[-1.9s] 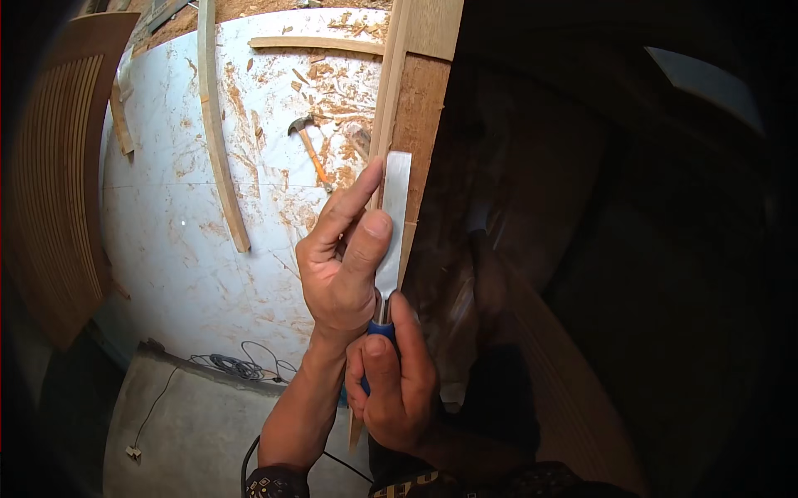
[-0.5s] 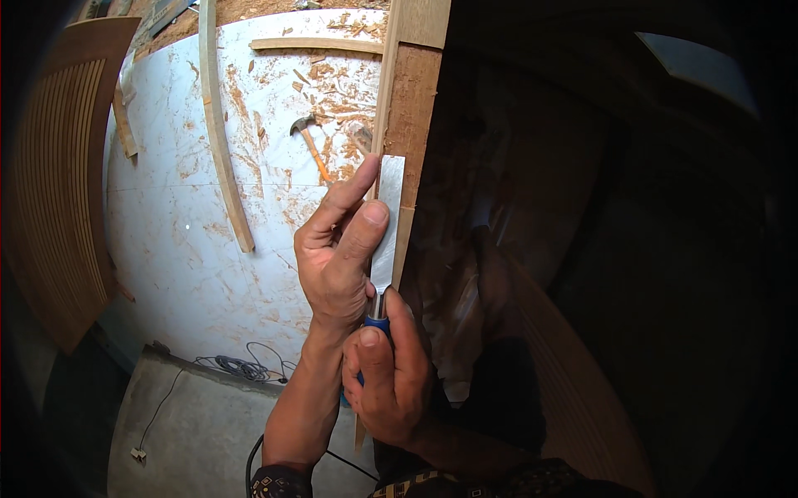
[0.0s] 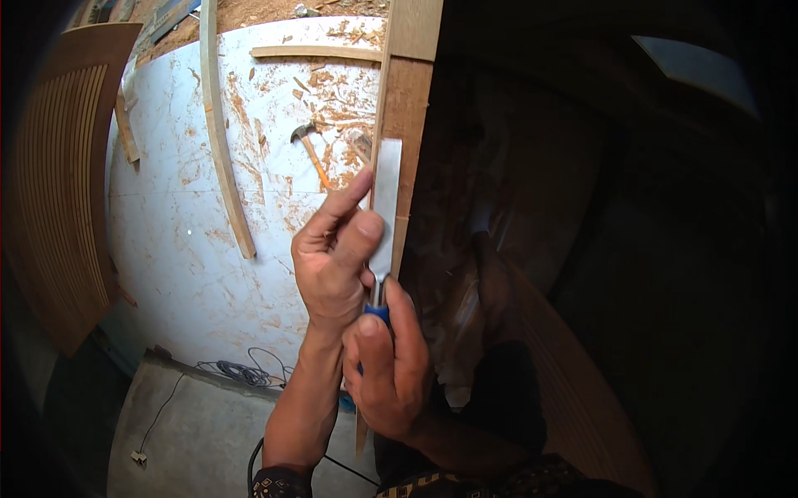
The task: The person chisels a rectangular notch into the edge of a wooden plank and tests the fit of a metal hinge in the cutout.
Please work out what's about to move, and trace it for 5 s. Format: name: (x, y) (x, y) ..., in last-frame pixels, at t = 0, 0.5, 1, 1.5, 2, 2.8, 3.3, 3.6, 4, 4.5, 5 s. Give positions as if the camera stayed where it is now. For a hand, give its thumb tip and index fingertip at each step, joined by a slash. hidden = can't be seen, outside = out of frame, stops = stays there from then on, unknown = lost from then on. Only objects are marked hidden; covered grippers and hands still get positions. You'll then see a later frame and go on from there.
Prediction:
blue-handled steel chisel: (380, 266) (379, 266) (380, 266) (380, 254) (386, 247) (385, 188) (393, 185) (393, 196) (499, 208) (513, 185) (478, 241)
left hand: (374, 213)/(364, 177) (366, 212)/(368, 177) (356, 205)/(373, 185) (343, 200)/(365, 179) (342, 200)/(365, 180) (345, 187)/(365, 164) (362, 196)/(368, 171) (381, 219)/(372, 187) (391, 212)/(378, 185) (375, 69)/(378, 103) (369, 71)/(377, 80)
right hand: (365, 322)/(368, 280) (371, 329)/(365, 287) (364, 311)/(357, 273) (366, 307)/(355, 266) (370, 290)/(363, 253) (371, 251)/(365, 219) (370, 225)/(357, 204) (370, 239)/(354, 220) (487, 255)/(453, 224) (490, 226)/(481, 208) (476, 261)/(447, 251)

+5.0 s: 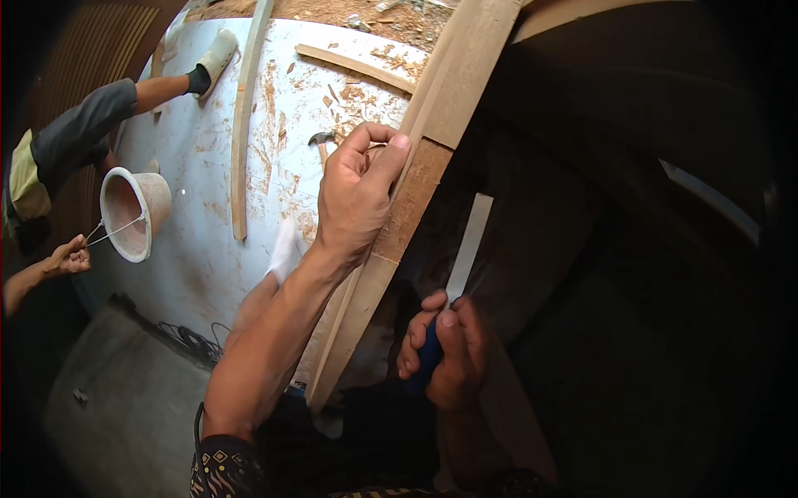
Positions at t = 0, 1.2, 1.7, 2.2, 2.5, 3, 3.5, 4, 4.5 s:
blue-handled steel chisel: (453, 295) (374, 335) (371, 327) (375, 324) stops
left hand: (404, 135)/(407, 141) (344, 337)/(353, 323) (350, 381)/(358, 350) (356, 384)/(358, 365) (351, 383)/(363, 372) (355, 377)/(360, 374) (358, 374)/(358, 348) (360, 375)/(364, 363) (355, 378)/(362, 367)
right hand: (448, 311)/(426, 297) (384, 314)/(357, 306) (382, 307)/(353, 295) (383, 299)/(358, 320) (380, 299)/(361, 326) (380, 294)/(364, 323) (390, 304)/(358, 323) (383, 314)/(357, 337) (381, 309)/(363, 340)

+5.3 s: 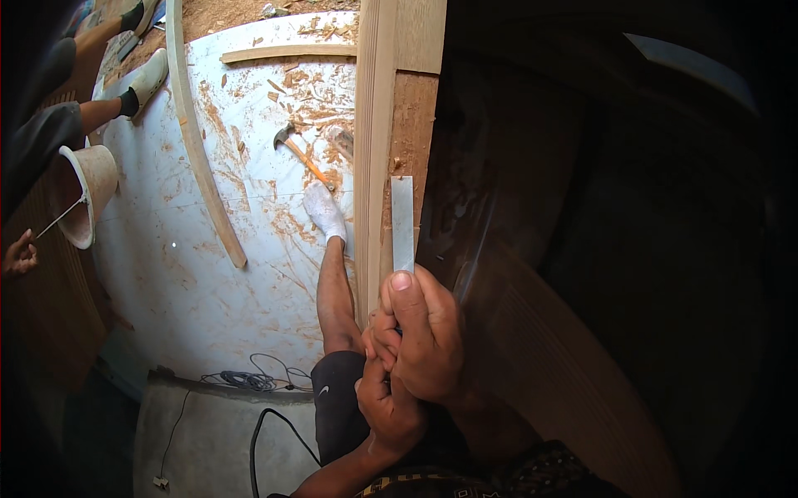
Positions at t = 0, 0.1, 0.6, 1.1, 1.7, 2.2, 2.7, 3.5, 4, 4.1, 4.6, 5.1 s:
blue-handled steel chisel: (403, 284) (400, 272) (402, 266) (401, 273) (400, 268) (399, 281) (399, 268) (402, 260) (401, 257) (398, 238) (402, 233) (401, 220)
left hand: (402, 362)/(406, 346) (400, 361)/(402, 345) (398, 360)/(401, 346) (395, 359)/(404, 351) (395, 348)/(401, 338) (397, 354)/(401, 339) (398, 351)/(402, 337) (399, 347)/(405, 342) (398, 340)/(406, 329) (392, 328)/(403, 319) (399, 331)/(405, 323) (396, 320)/(407, 315)
right hand: (402, 268)/(394, 316) (400, 261)/(392, 310) (401, 256)/(390, 305) (398, 260)/(393, 309) (399, 250)/(393, 302) (397, 262)/(394, 312) (398, 240)/(396, 293) (400, 244)/(398, 300) (399, 231)/(395, 284) (396, 228)/(393, 282) (403, 210)/(394, 269) (403, 193)/(397, 257)

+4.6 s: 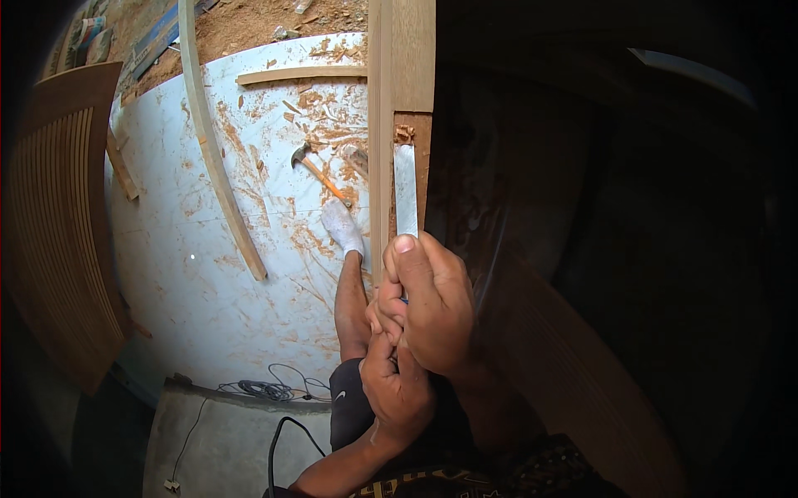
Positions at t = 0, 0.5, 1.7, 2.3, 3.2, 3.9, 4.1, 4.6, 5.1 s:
blue-handled steel chisel: (408, 249) (406, 238) (408, 227) (413, 299) (418, 284) (418, 269) (419, 278) (417, 268) (421, 258)
left hand: (405, 337)/(413, 330) (402, 327)/(414, 323) (408, 320)/(419, 312) (416, 359)/(419, 353) (414, 350)/(419, 343) (413, 342)/(417, 341) (413, 344)/(417, 341) (413, 341)/(417, 335) (414, 332)/(418, 330)
right hand: (405, 229)/(399, 282) (405, 215)/(401, 271) (404, 210)/(395, 263) (412, 285)/(405, 320) (413, 257)/(411, 301) (410, 242)/(407, 288) (410, 254)/(411, 297) (411, 240)/(410, 290) (412, 232)/(410, 282)

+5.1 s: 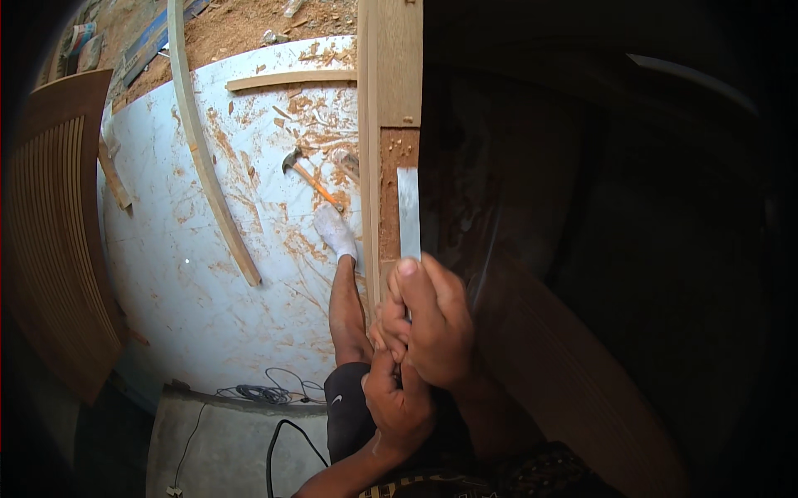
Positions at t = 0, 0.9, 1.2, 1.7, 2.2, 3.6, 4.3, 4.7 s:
blue-handled steel chisel: (410, 271) (406, 257) (409, 295) (394, 307) (396, 305) (397, 312) (397, 296) (395, 282)
left hand: (405, 343)/(410, 340) (408, 334)/(411, 338) (409, 361)/(411, 354) (395, 374)/(401, 371) (396, 375)/(401, 371) (399, 371)/(405, 362) (397, 365)/(404, 357) (396, 359)/(403, 350)
right hand: (400, 247)/(400, 296) (402, 231)/(400, 280) (404, 281)/(401, 318) (389, 300)/(387, 337) (391, 297)/(387, 336) (391, 294)/(390, 329) (389, 279)/(388, 320) (392, 268)/(391, 313)

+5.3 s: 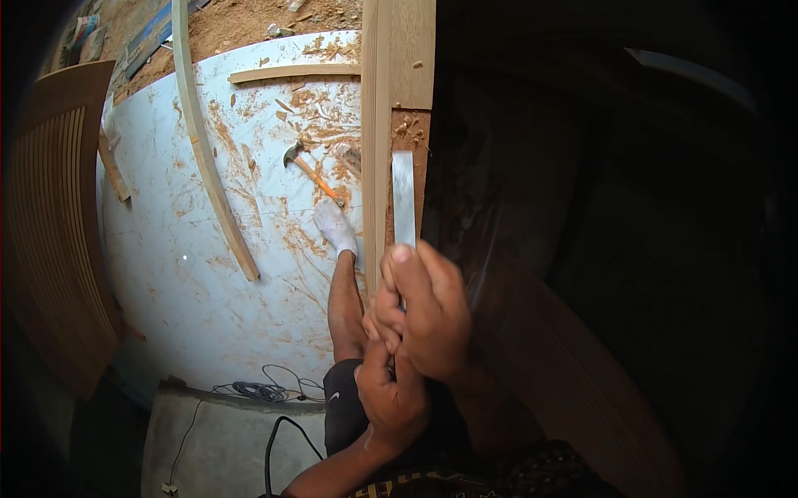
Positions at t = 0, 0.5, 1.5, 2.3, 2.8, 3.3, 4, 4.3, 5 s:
blue-handled steel chisel: (405, 258) (464, 255) (407, 314) (406, 305) (410, 306) (412, 302) (441, 228) (470, 293) (435, 345)
left hand: (404, 338)/(409, 326) (424, 333)/(421, 331) (406, 377)/(409, 376) (405, 365)/(406, 360) (407, 367)/(410, 366) (407, 363)/(411, 354) (421, 318)/(422, 312) (426, 354)/(412, 351) (389, 363)/(376, 339)
right hand: (401, 233)/(400, 285) (456, 242)/(437, 284) (403, 305)/(396, 339) (403, 288)/(398, 325) (407, 288)/(402, 327) (406, 281)/(404, 321) (441, 212)/(422, 261) (485, 277)/(449, 295) (430, 341)/(409, 355)

